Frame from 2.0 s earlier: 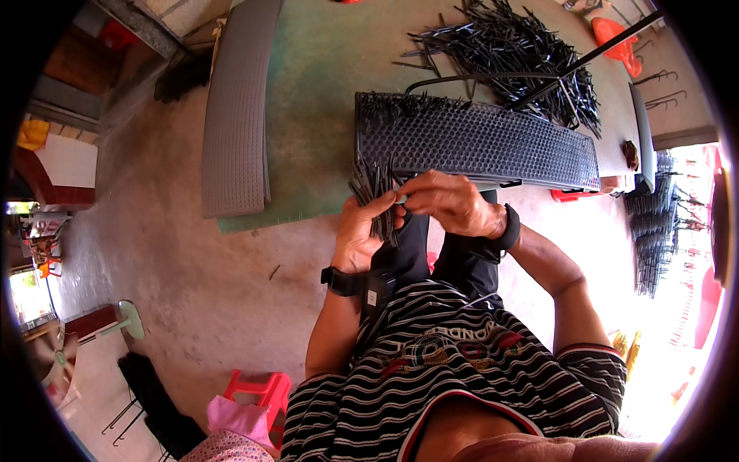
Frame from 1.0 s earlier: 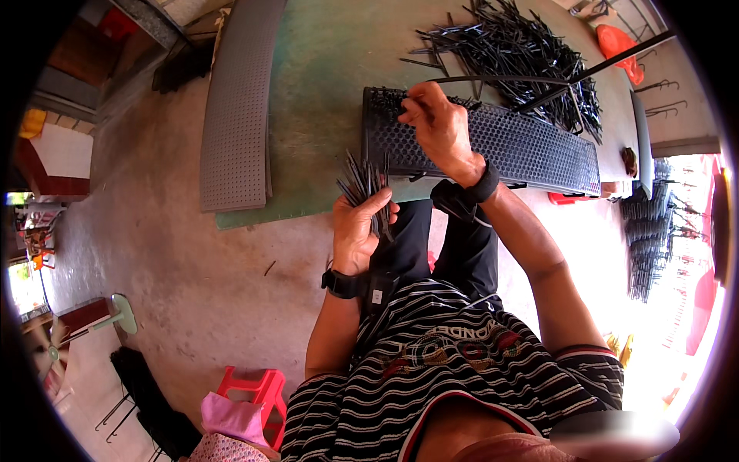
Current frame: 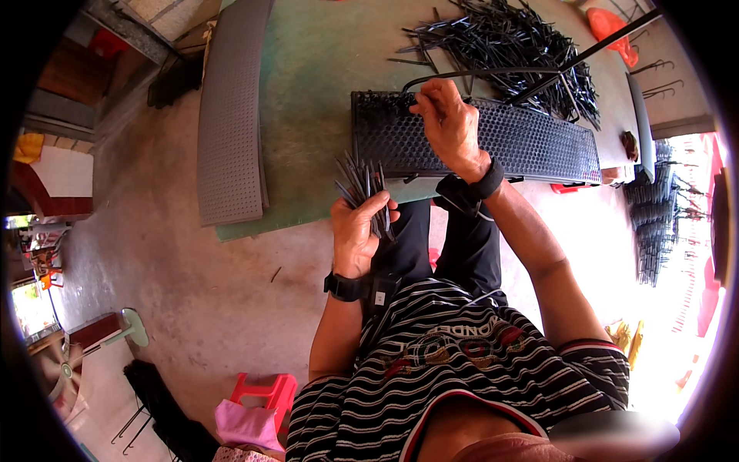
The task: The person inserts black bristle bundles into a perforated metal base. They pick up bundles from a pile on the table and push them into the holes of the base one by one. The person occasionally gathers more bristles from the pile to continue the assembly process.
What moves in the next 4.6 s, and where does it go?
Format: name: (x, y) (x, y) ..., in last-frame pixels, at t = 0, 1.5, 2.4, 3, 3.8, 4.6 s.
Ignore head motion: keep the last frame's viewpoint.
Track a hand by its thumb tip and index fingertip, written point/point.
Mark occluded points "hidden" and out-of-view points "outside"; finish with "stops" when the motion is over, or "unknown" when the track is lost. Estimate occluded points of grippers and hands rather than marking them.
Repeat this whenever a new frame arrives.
bunch of black bristle sticks: (367, 192) (384, 205) (379, 198) (375, 198) (359, 200) (366, 194)
left hand: (386, 192)/(381, 187) (400, 205)/(410, 195) (405, 203)/(404, 192) (401, 200)/(398, 194) (380, 193)/(376, 187) (384, 188)/(382, 182)
right hand: (421, 99)/(424, 91) (390, 239)/(392, 235) (409, 164)/(399, 174) (409, 145)/(405, 154) (395, 118)/(397, 112) (417, 104)/(423, 90)

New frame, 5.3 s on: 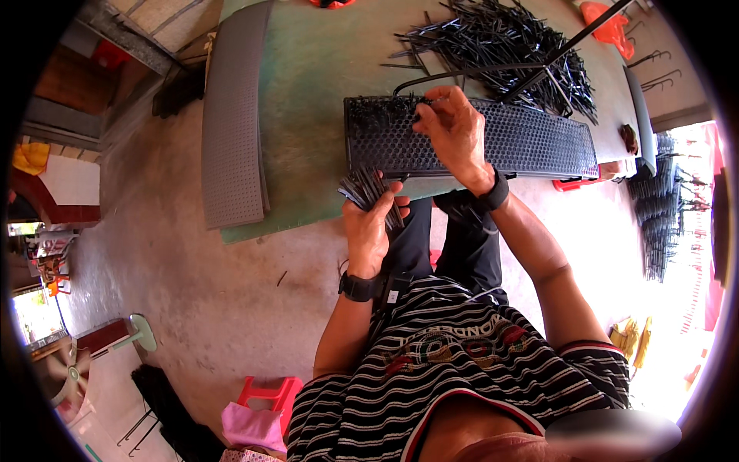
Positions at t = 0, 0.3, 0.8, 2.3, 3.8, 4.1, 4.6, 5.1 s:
bunch of black bristle sticks: (371, 194) (366, 192) (360, 196) (378, 177) (397, 180) (405, 185) (400, 191) (388, 190)
left hand: (392, 189)/(387, 179) (385, 192)/(382, 185) (380, 190)/(376, 185) (401, 176)/(396, 167) (413, 176)/(413, 173) (420, 181)/(421, 180) (415, 190)/(415, 190) (405, 188)/(402, 181)
right hand: (421, 110)/(427, 103) (419, 99)/(425, 94) (412, 101)/(418, 97) (427, 100)/(432, 90) (416, 130)/(421, 131) (422, 133)/(421, 145) (450, 92)/(446, 88) (428, 106)/(427, 101)

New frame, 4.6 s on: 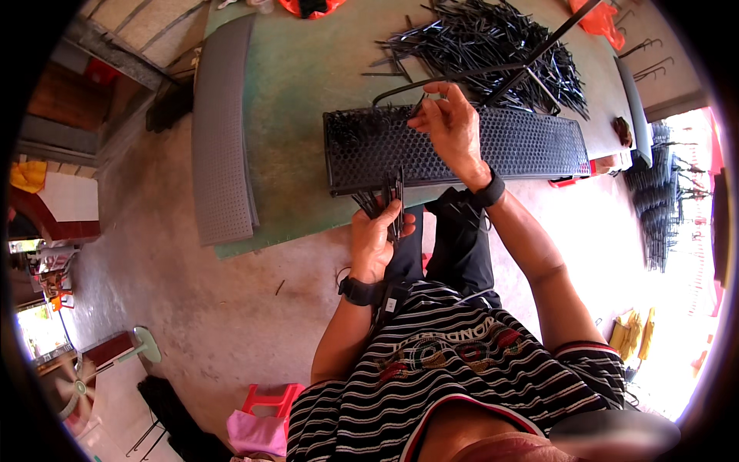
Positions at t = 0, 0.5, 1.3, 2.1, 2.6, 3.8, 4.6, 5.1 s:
bunch of black bristle sticks: (383, 202) (372, 202) (373, 205) (365, 200) (358, 200) (356, 206) (362, 208) (348, 208)
left hand: (399, 201)/(398, 200) (388, 199)/(385, 193) (392, 197)/(388, 189) (387, 198)/(384, 190) (375, 201)/(372, 194) (370, 201)/(369, 193) (376, 202)/(373, 192) (363, 204)/(363, 194)
right hand: (428, 101)/(424, 96) (407, 116)/(406, 111) (397, 163)/(395, 170) (397, 179)/(396, 173) (409, 112)/(415, 99) (390, 123)/(391, 110) (385, 155)/(382, 160) (380, 122)/(383, 112)

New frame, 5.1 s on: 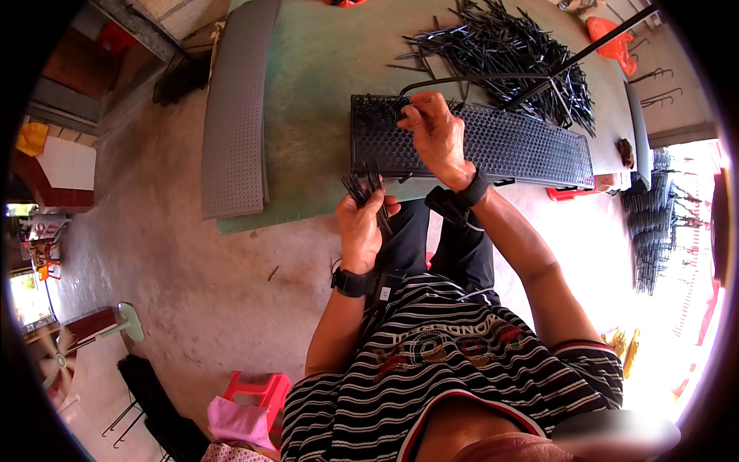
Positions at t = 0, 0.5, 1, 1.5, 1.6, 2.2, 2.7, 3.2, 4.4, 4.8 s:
bunch of black bristle sticks: (365, 192) (369, 194) (369, 196) (358, 199) (354, 197) (349, 201) (348, 200) (346, 200) (363, 191) (359, 188)
left hand: (380, 189)/(380, 180) (385, 189)/(385, 180) (387, 191)/(385, 183) (377, 190)/(373, 185) (373, 191)/(371, 183) (361, 193)/(363, 183) (360, 190)/(362, 182) (360, 191)/(361, 183) (374, 186)/(368, 172) (363, 189)/(364, 187)
right hand: (409, 110)/(412, 101) (386, 166)/(392, 163) (389, 174)/(386, 179) (393, 169)/(393, 175) (401, 153)/(399, 158) (389, 122)/(385, 114) (381, 121)/(377, 114) (377, 124)/(372, 115) (406, 114)/(408, 101) (399, 114)/(398, 101)

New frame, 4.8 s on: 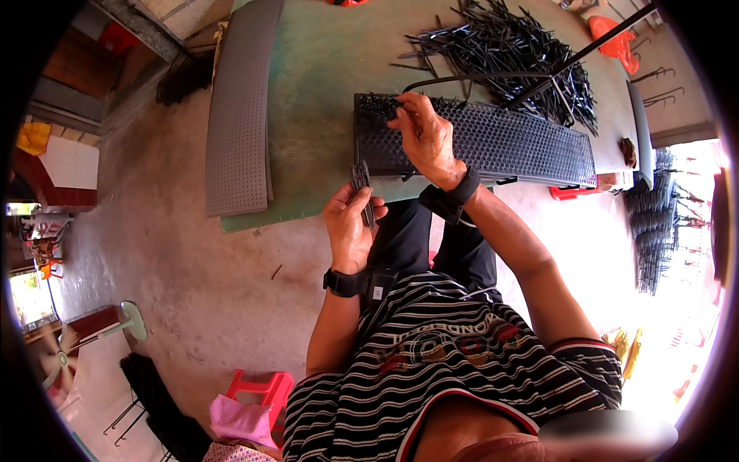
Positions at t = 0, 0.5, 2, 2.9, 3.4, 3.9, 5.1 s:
bunch of black bristle sticks: (363, 186) (368, 185) (379, 184) (404, 186) hidden hidden hidden
single black bristle stick: hidden hidden hidden hidden (387, 190) (384, 189) (401, 187)
left hand: (366, 187)/(367, 185) (371, 183)/(370, 183) (382, 180)/(383, 170) (402, 181)/(405, 173) (390, 178)/(395, 171) (388, 178)/(392, 170) (407, 179)/(412, 172)
right hand: (402, 113)/(401, 100) (400, 140)/(388, 124) (423, 116)/(426, 109) (405, 164)/(407, 161) (441, 109)/(441, 99) (438, 111)/(437, 102) (426, 111)/(423, 96)

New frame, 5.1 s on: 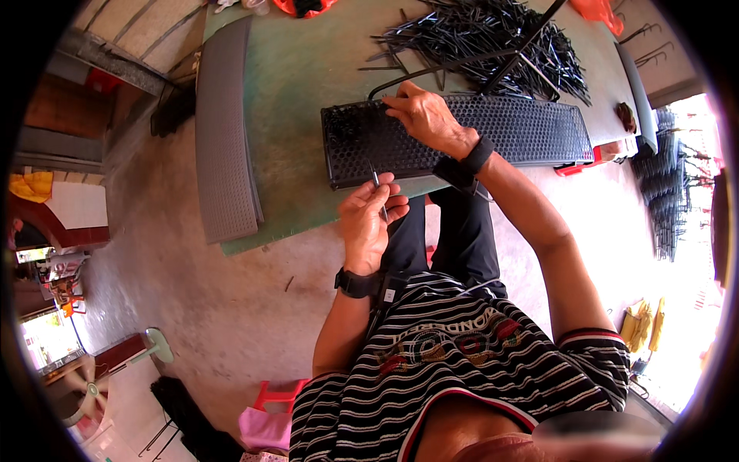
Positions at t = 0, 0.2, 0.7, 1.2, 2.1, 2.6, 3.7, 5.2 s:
black perforated metal base with handle: (461, 132) (461, 132) (461, 132) (461, 132) (461, 132) (461, 132) (466, 136) (473, 151)
single black bristle stick: (380, 194) (388, 192) (387, 191) (400, 191) (416, 90) (410, 96) hidden hidden
left hand: (384, 186)/(390, 178) (393, 187)/(399, 178) (393, 185)/(397, 176) (405, 183)/(411, 175) (436, 189)/(436, 177) (429, 188)/(430, 179) (392, 179)/(406, 152) (386, 182)/(379, 156)
right hand: (395, 113)/(389, 98) (394, 111)/(388, 95) (388, 113)/(388, 107) (412, 125)/(401, 96) (420, 89)/(420, 76) (413, 91)/(416, 81) (579, 148)/(574, 154) (559, 71)/(578, 67)

